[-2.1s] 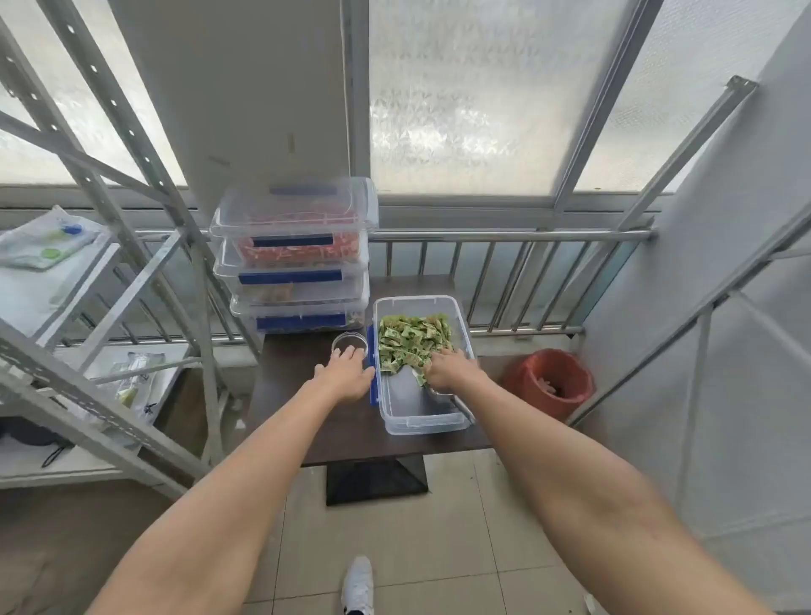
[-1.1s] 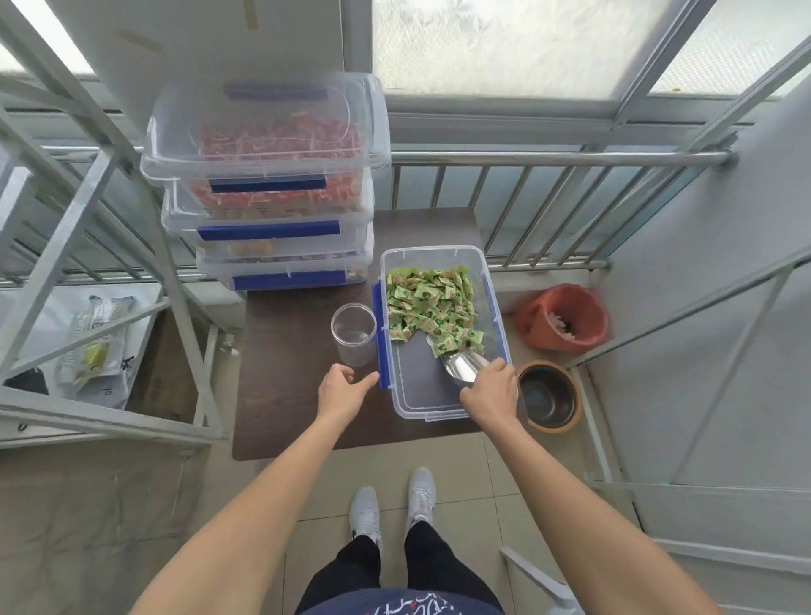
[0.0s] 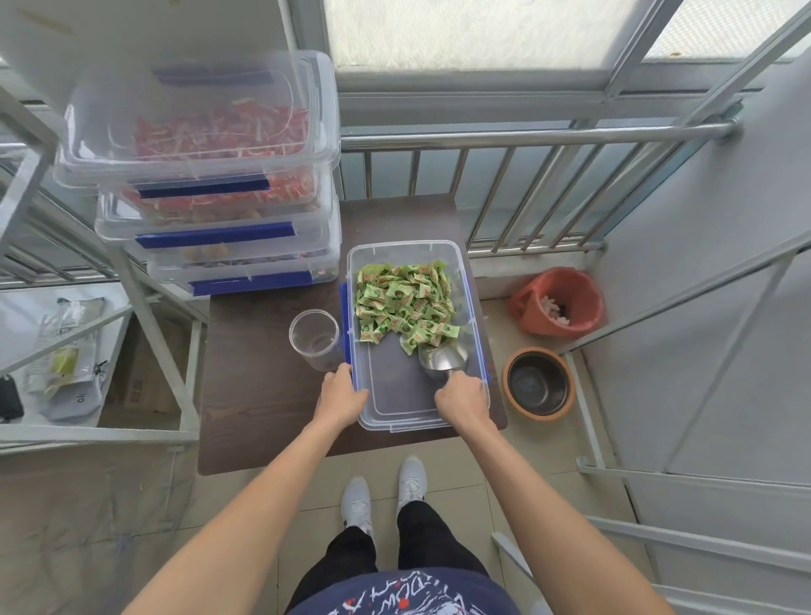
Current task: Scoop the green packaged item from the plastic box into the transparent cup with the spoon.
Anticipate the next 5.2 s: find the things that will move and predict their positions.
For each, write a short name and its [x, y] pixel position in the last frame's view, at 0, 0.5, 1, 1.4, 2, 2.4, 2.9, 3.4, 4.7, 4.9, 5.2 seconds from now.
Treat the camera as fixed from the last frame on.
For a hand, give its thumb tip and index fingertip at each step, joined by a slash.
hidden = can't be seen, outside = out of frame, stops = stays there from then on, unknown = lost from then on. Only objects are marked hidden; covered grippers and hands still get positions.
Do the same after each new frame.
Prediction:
metal scoop: [444, 359] [429, 323] [440, 339] [409, 344] [344, 346] [341, 344] [337, 340] [426, 366] [447, 320] [443, 310] [444, 314]
transparent plastic cup: [317, 339] [317, 339] [317, 339] [313, 339] [309, 341] [317, 346] [313, 347] [315, 345] [336, 339] stops
scoopful of green packets: hidden [430, 313] [438, 329] [403, 330] [327, 340] [308, 344] [314, 354] [318, 354] [336, 346] stops
left hand: [363, 392]/[354, 377] [354, 394]/[356, 377] [354, 379]/[344, 376] [332, 369]/[290, 343] [331, 356]/[307, 323] [334, 363]/[307, 326] [335, 365]/[304, 331] [338, 363]/[301, 334] [362, 360]/[324, 324] stops
right hand: [451, 393]/[452, 390] [433, 335]/[438, 350] [443, 358]/[444, 375] [419, 366]/[425, 387] [367, 355]/[395, 383] [356, 342]/[372, 355] [362, 337]/[371, 349] [440, 380]/[443, 394] [446, 346]/[453, 351] [438, 333]/[446, 337] [444, 337]/[442, 348]

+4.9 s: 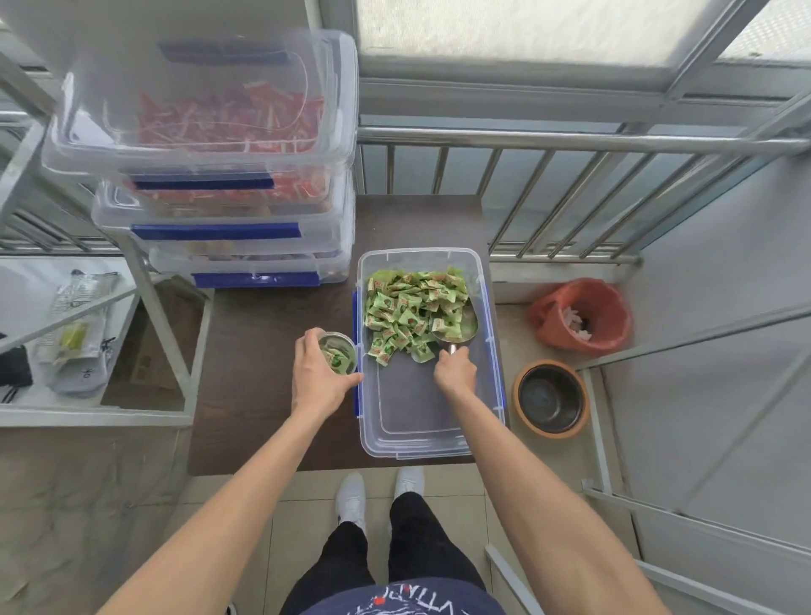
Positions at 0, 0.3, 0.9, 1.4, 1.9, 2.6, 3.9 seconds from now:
metal scoop: [456, 327] [456, 332] [433, 343] [358, 384] [339, 388] [402, 405] [388, 337]
transparent plastic cup: [336, 355] [335, 356] [330, 371] [324, 375] [324, 373] [321, 371] [323, 363]
scoopful of green packets: [337, 359] [335, 360] [326, 378] hidden hidden hidden hidden
left hand: [362, 375]/[325, 335] [363, 377]/[325, 335] [347, 398]/[323, 347] [344, 403]/[324, 351] [331, 392]/[322, 345] [339, 396]/[314, 346] [341, 391]/[314, 349]
right hand: [448, 353]/[457, 356] [454, 358]/[451, 368] [438, 379]/[438, 401] [385, 408]/[398, 433] [368, 400]/[380, 398] [428, 421]/[439, 447] [390, 358]/[388, 371]

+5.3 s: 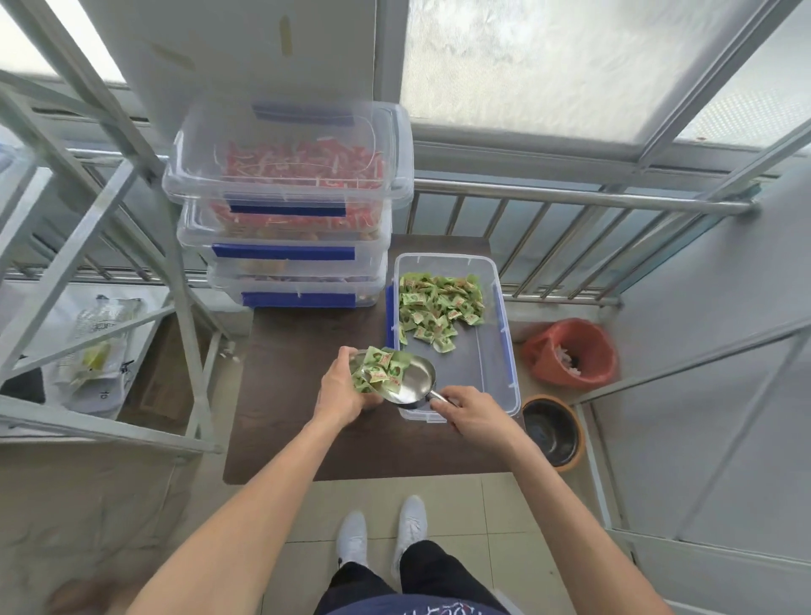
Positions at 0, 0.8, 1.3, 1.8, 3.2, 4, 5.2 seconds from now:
metal scoop: [408, 382] [399, 370] [452, 381] [448, 407] [446, 347] [386, 375] [437, 404]
transparent plastic cup: [367, 374] [360, 378] [360, 378] [360, 378] [360, 378] [347, 378] [351, 377]
left hand: [384, 403]/[363, 359] [392, 448]/[373, 448] [409, 412]/[408, 420] [404, 440]/[399, 450] [401, 422]/[385, 432] [366, 404]/[340, 365] [397, 423]/[391, 435]
right hand: [434, 398]/[442, 417] [427, 375]/[439, 382] [473, 391]/[478, 404] [465, 426]/[463, 433] [453, 379]/[443, 384] [415, 396]/[410, 411] [447, 418]/[446, 438]

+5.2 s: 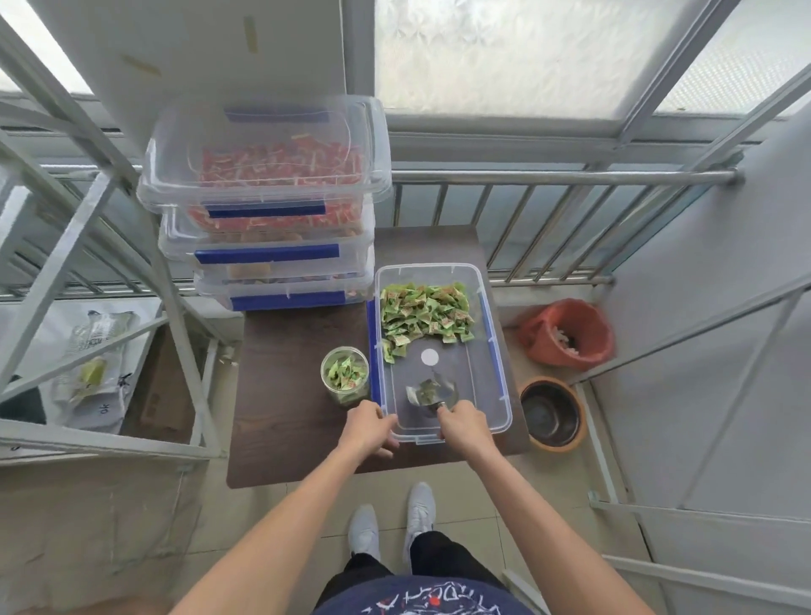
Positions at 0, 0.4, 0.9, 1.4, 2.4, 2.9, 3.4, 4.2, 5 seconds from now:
metal scoop: [432, 394] [413, 366] [408, 330] [427, 331] [370, 378] [359, 375] [435, 373] [458, 322] [457, 336]
left hand: [394, 416]/[388, 427] [396, 418]/[388, 431] [389, 421]/[388, 431] [400, 416]/[391, 429] [347, 421]/[333, 375] [347, 412]/[343, 405] [394, 416]/[385, 418] [383, 421]/[386, 424] [398, 414]/[387, 419]
right hand: [443, 407]/[444, 427] [424, 389]/[422, 404] [406, 351]/[404, 355] [430, 361]/[429, 371] [395, 386]/[404, 409] [388, 377]/[392, 389] [457, 394]/[457, 404] [461, 343]/[453, 354] [460, 363]/[451, 367]

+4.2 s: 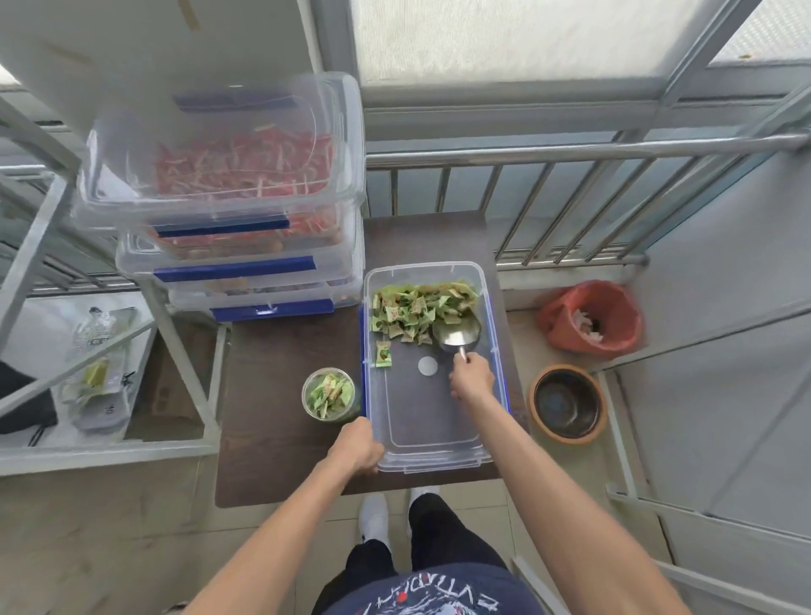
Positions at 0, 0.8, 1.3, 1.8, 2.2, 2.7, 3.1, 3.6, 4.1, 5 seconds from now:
metal scoop: [456, 334] [454, 351] [433, 377] [350, 420] [332, 419] [321, 398] [314, 413] [386, 385] [418, 378] [429, 365]
left hand: [370, 448]/[374, 451] [386, 441]/[375, 446] [338, 452]/[339, 455] [334, 430]/[313, 388] [330, 431]/[314, 389] [329, 434]/[312, 389] [334, 433]/[315, 392] [365, 451]/[356, 458] [381, 442]/[373, 450] [354, 446]/[342, 449]
right hand: [460, 357]/[451, 369] [457, 382]/[447, 387] [446, 415]/[432, 414] [387, 441]/[383, 456] [366, 422]/[376, 444] [351, 399]/[367, 407] [339, 416]/[349, 414] [416, 402]/[423, 435] [431, 396]/[426, 419] [444, 397]/[432, 410]

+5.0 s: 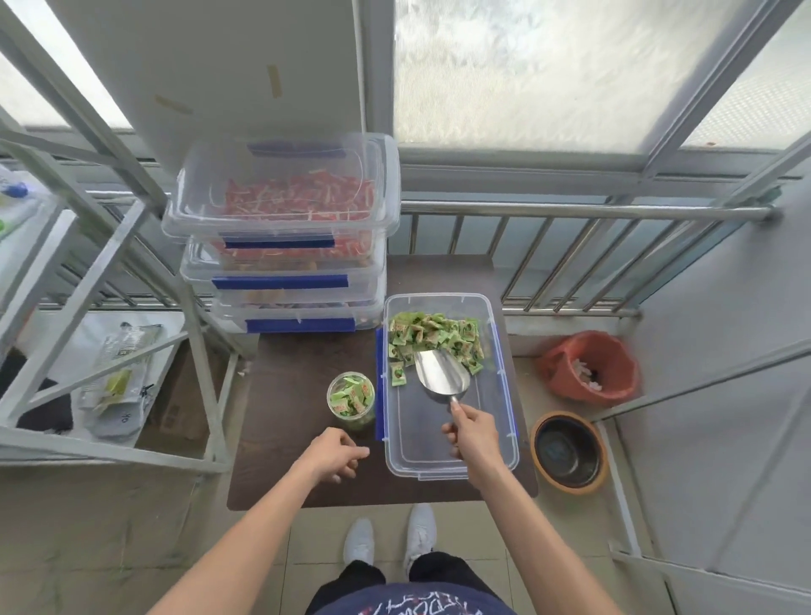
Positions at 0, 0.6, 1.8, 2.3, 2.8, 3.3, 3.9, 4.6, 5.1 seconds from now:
metal scoop: [442, 375] [412, 379] [373, 400] [366, 384] [353, 385] [354, 402] stops
left hand: [368, 450]/[356, 454] [397, 460]/[386, 453] [358, 431]/[341, 383] [356, 429]/[342, 385] stops
right hand: [455, 406]/[444, 416] [422, 399]/[414, 417] [404, 419]/[401, 438] [389, 393]/[401, 413] [383, 403]/[380, 409] [379, 410]/[383, 427] [380, 413]/[385, 432] [380, 410]/[388, 428] [380, 420]/[387, 437]

